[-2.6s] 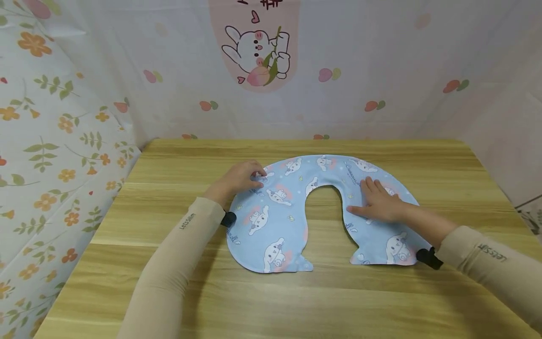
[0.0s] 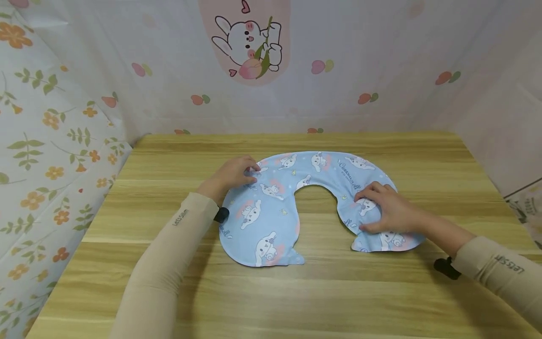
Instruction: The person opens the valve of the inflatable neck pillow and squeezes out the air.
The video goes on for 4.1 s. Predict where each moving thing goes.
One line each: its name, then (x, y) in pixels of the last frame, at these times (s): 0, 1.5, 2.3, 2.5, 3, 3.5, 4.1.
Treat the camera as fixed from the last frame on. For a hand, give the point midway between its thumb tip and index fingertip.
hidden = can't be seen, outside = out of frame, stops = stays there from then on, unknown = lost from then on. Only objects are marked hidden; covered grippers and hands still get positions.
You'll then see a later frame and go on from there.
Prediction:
right hand: (360, 216) (355, 206) (362, 203) stops

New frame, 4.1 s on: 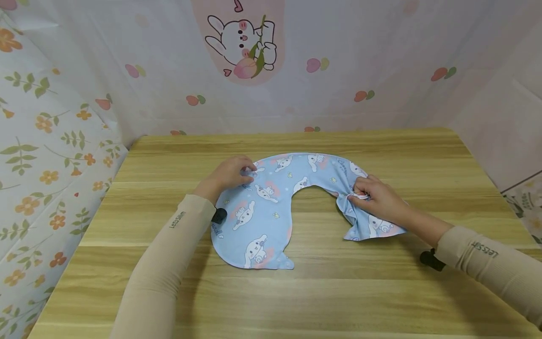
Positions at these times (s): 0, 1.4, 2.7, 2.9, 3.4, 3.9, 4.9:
right hand: (361, 199) (351, 176) (348, 181) (348, 182) (349, 181) (349, 172) (349, 173)

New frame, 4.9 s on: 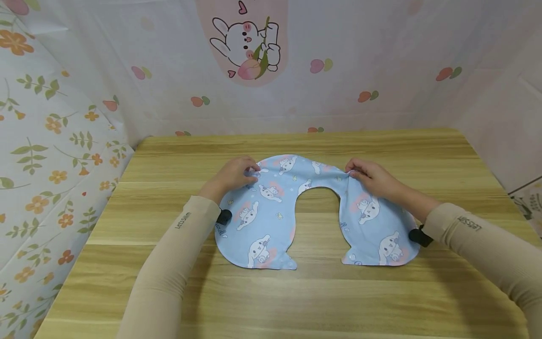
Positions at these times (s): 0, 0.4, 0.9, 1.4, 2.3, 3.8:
right hand: (352, 174) (359, 162) (335, 168) (329, 178) (322, 161) (285, 176)

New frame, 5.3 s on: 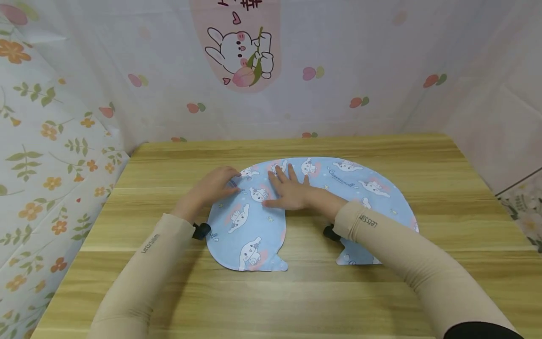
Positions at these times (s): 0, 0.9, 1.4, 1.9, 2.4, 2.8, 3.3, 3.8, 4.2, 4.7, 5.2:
left hand: (242, 183) (244, 225) (241, 223) (239, 223) (237, 228) (233, 231) stops
right hand: (268, 188) (260, 224) (258, 215) unknown

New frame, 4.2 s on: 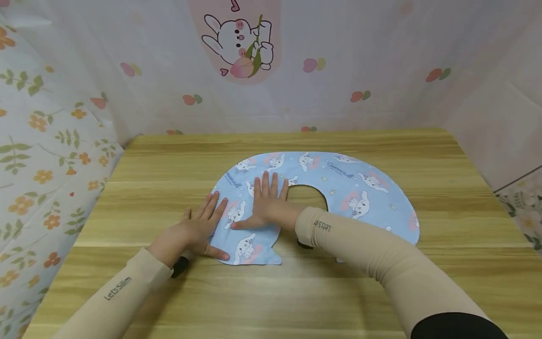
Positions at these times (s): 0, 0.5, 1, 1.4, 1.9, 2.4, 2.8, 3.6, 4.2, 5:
right hand: (247, 201) (250, 181) (255, 168) (261, 162) (321, 166) (377, 193) (371, 207) stops

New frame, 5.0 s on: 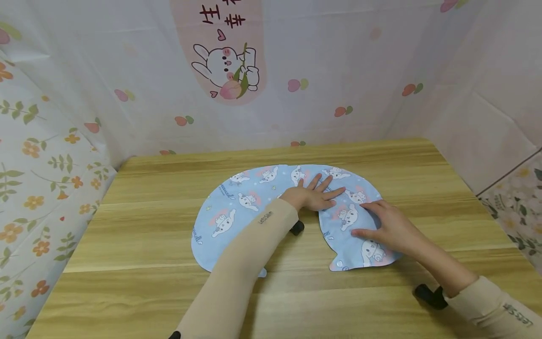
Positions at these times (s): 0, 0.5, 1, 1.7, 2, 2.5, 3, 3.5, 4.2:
left hand: (345, 197) (330, 189) (314, 183) (286, 177) (284, 179) (276, 194) (260, 191) (251, 228) (237, 228)

